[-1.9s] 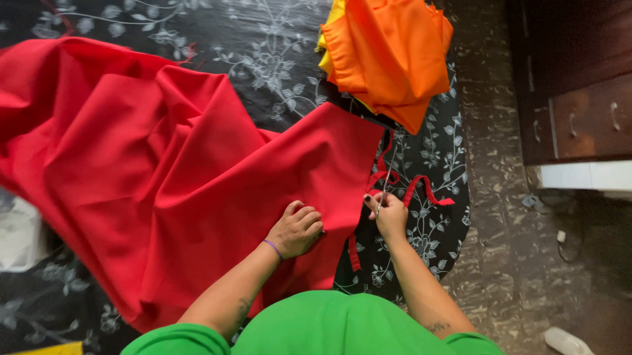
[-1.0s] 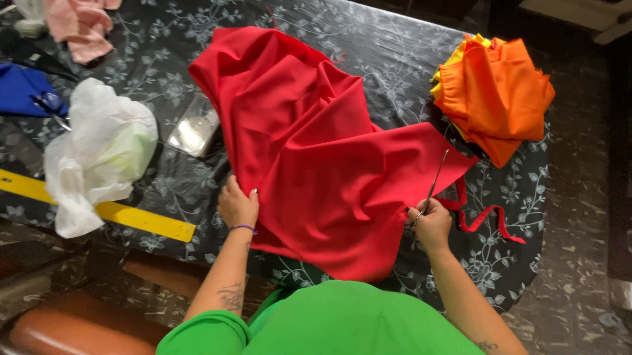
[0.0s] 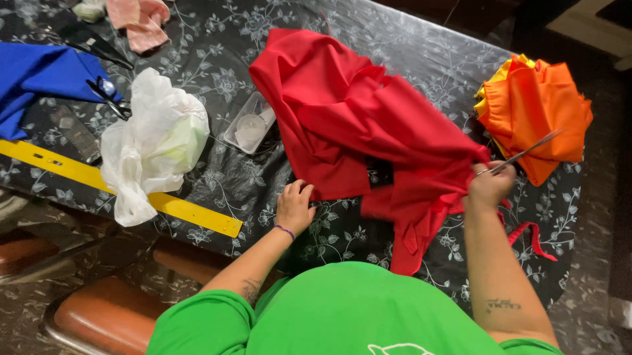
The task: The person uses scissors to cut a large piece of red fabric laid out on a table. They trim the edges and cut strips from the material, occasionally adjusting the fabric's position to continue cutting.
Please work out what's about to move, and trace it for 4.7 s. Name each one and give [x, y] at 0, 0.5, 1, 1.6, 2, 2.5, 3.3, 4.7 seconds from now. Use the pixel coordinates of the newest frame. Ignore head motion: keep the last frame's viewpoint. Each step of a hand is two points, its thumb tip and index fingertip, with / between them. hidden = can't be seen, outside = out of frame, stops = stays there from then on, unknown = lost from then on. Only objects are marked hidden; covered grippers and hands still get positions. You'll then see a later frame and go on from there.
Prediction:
large red fabric: [370, 133] [371, 124] [368, 122] [411, 150] [484, 105] [415, 129] [411, 131] [407, 148]
metal scissors: [509, 162] [356, 181] [434, 164] [557, 121] [472, 154] [398, 182] [412, 214] [394, 259]
left hand: [316, 209]/[313, 188] [331, 191]/[333, 186] [292, 137]/[292, 130] [347, 106]/[345, 113] [385, 67]/[406, 63] [324, 148]/[324, 132] [370, 221]/[368, 216] [373, 235]/[366, 224]
right hand: [470, 166]/[486, 167] [353, 199]/[362, 185] [409, 204]/[423, 187] [532, 149]/[541, 142] unknown

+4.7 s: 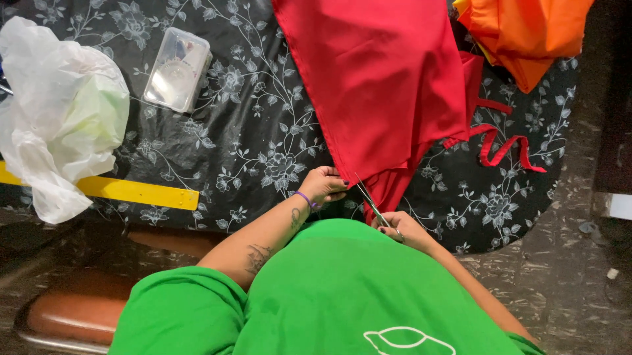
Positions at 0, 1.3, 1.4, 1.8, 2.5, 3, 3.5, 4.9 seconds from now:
metal scissors: [373, 208] [363, 196] [364, 196] [364, 198] [363, 198] [361, 192] [354, 176] [353, 176]
right hand: [374, 228]/[373, 229] [358, 219]/[360, 217] [358, 219]/[360, 217] [357, 221]/[361, 220] [357, 222]/[362, 222] [358, 217]/[362, 218] [350, 198]/[354, 199] [348, 201]/[354, 201]

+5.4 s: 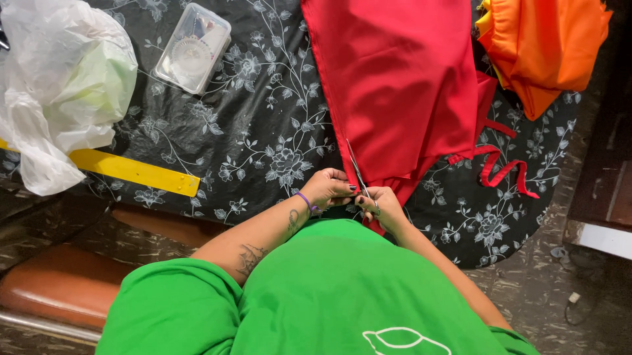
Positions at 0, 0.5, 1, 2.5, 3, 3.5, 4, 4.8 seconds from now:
large red fabric: [395, 84] [394, 81] [393, 80] [392, 64] [392, 58] stops
metal scissors: [358, 176] [354, 160] [352, 159] [348, 145] [347, 144] [346, 145] [346, 134] [343, 130]
right hand: [353, 196]/[357, 200] [347, 177]/[354, 184] [347, 177]/[352, 183] [340, 160]/[349, 169] [335, 159]/[343, 166] [334, 162]/[342, 166] [338, 148]/[344, 156] [335, 145]/[340, 150]

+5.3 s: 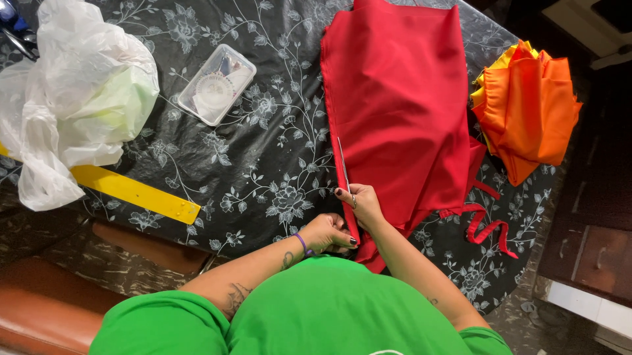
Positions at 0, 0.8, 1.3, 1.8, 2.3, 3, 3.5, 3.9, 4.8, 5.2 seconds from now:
metal scissors: [346, 176] [346, 164] [344, 165] [344, 154] [344, 154] [342, 146] [342, 148] [341, 142] [339, 136] [338, 131]
left hand: [357, 244]/[344, 226] [357, 247]/[345, 231] [357, 249]/[345, 232] [357, 253]/[347, 235] [357, 254]/[347, 236] [355, 259]/[347, 242] [354, 260]/[349, 244] [354, 260]/[349, 244] [355, 261]/[350, 250] [356, 262]/[351, 254]
right hand: [335, 188]/[339, 192] [335, 176]/[339, 183] [333, 176]/[338, 181] [334, 165]/[338, 174] [333, 167]/[338, 173] [333, 156]/[337, 167] [332, 158]/[336, 166] [333, 154]/[338, 163] [328, 146]/[335, 156] [330, 138]/[336, 152]

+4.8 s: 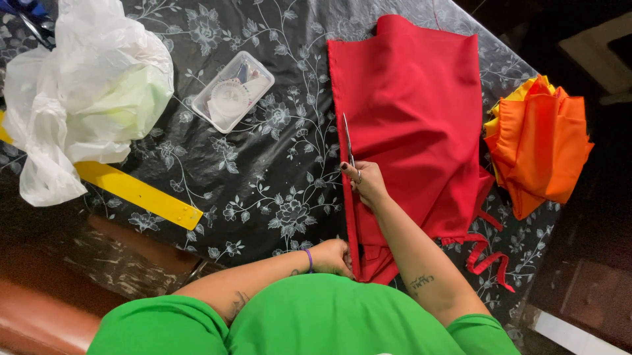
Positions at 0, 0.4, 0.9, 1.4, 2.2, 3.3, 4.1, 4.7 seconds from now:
metal scissors: [351, 153] [351, 149] [349, 140] [347, 139] [346, 127] [344, 117] [343, 113] [343, 104]
right hand: [338, 162]/[345, 172] [341, 155]/[346, 169] [341, 148]/[346, 162] [337, 148]/[339, 159] [338, 133]/[341, 147] [336, 123]/[340, 138] [334, 121]/[339, 133] [333, 111]/[338, 125]

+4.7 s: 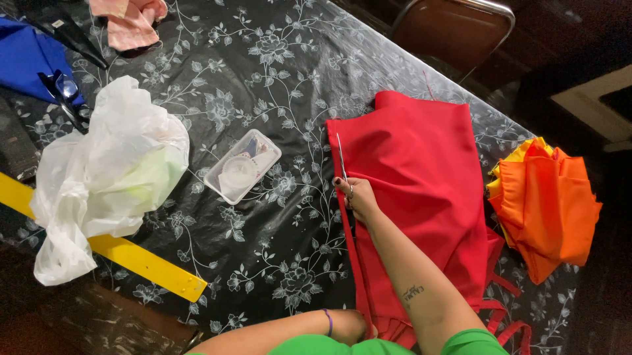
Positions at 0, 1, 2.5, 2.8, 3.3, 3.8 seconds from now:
metal scissors: [344, 171] [342, 157] [339, 153] [338, 153] [363, 229] [443, 317]
long narrow red fabric strip: hidden [349, 230] [349, 230] [348, 232] [346, 254] [386, 345]
left hand: [358, 349]/[362, 343] [360, 348]/[360, 343] [366, 349]/[367, 343] [361, 347]/[357, 339] [350, 333]/[356, 324] [364, 323]/[371, 304]
right hand: [334, 177]/[340, 189] [331, 164]/[336, 175] [328, 162]/[332, 171] [326, 163]/[329, 171] [354, 251]/[351, 246] outside/[428, 341]

